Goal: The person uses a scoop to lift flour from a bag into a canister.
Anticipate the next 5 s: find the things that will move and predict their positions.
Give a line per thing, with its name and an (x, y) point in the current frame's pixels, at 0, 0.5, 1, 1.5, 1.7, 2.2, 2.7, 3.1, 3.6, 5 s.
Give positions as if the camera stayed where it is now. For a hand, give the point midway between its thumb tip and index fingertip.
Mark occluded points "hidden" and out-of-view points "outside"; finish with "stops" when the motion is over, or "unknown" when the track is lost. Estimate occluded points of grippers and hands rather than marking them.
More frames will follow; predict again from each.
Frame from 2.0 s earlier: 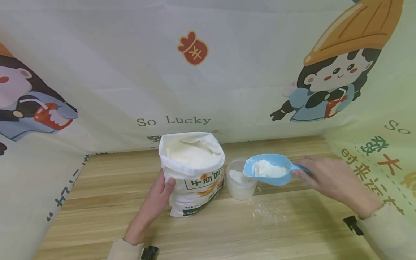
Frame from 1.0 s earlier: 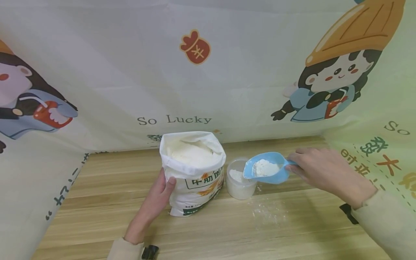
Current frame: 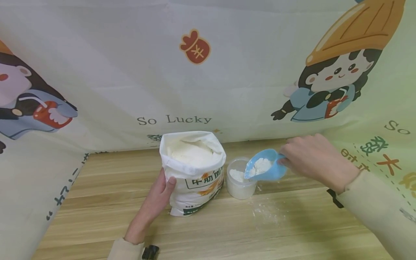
blue plastic scoop: (270, 164) (267, 163) (266, 162) (263, 161) (261, 161) (264, 162) (263, 155) (256, 146) (231, 146) (207, 155)
right hand: (274, 161) (270, 158) (266, 157) (266, 151) (267, 150) (269, 158) (271, 154) (269, 147) (250, 148) (218, 148)

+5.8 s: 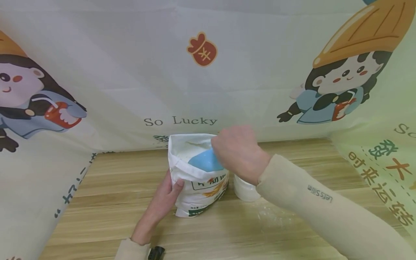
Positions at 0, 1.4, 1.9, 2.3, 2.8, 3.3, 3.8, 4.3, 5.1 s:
blue plastic scoop: (208, 159) (204, 155) (204, 154) (204, 154) (203, 152) (203, 152) (203, 151) (206, 150) (211, 148)
right hand: (222, 150) (217, 152) (211, 153) (210, 154) (212, 154) (212, 152) (213, 153) (218, 154) (224, 152)

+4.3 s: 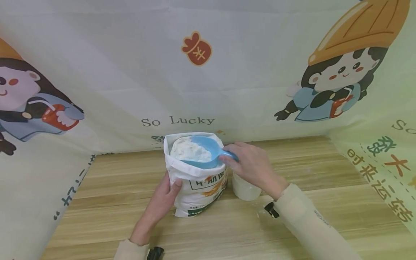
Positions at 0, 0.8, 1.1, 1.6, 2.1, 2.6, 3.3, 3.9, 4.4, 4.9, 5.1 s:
blue plastic scoop: (203, 150) (208, 148) (213, 143) (223, 140) (234, 141) (250, 141) (271, 148) (281, 156) (283, 166) stops
right hand: (216, 153) (222, 152) (226, 150) (236, 148) (246, 148) (260, 149) (279, 154) (288, 161) (291, 168) stops

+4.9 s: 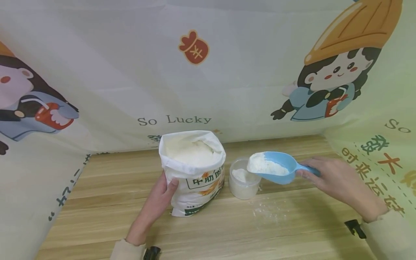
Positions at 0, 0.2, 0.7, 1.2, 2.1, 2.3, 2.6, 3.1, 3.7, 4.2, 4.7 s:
blue plastic scoop: (280, 167) (279, 167) (278, 167) (276, 168) (274, 166) (273, 166) (271, 165) (269, 164) (265, 163) (265, 161) (271, 163)
right hand: (287, 167) (287, 167) (284, 166) (282, 165) (282, 165) (281, 163) (278, 162) (271, 159) (268, 157) (273, 158) (278, 164)

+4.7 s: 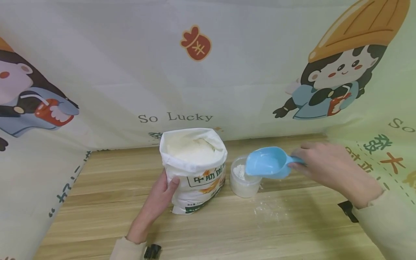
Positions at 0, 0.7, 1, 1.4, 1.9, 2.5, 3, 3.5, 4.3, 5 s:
blue plastic scoop: (273, 162) (273, 163) (271, 160) (265, 150) (242, 137) (223, 135) (215, 136) (211, 140) (210, 146) (209, 149)
right hand: (279, 162) (283, 164) (281, 162) (277, 156) (258, 144) (236, 137) (228, 136) (222, 137) (220, 136) (219, 140)

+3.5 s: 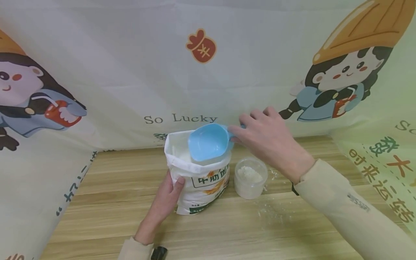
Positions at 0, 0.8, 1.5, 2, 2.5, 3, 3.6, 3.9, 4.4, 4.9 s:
blue plastic scoop: (215, 141) (215, 147) (213, 150) (211, 149) (207, 152) (206, 153) stops
right hand: (226, 138) (225, 137) (223, 141) (220, 139) (216, 144) (215, 147) (211, 152) (211, 154) stops

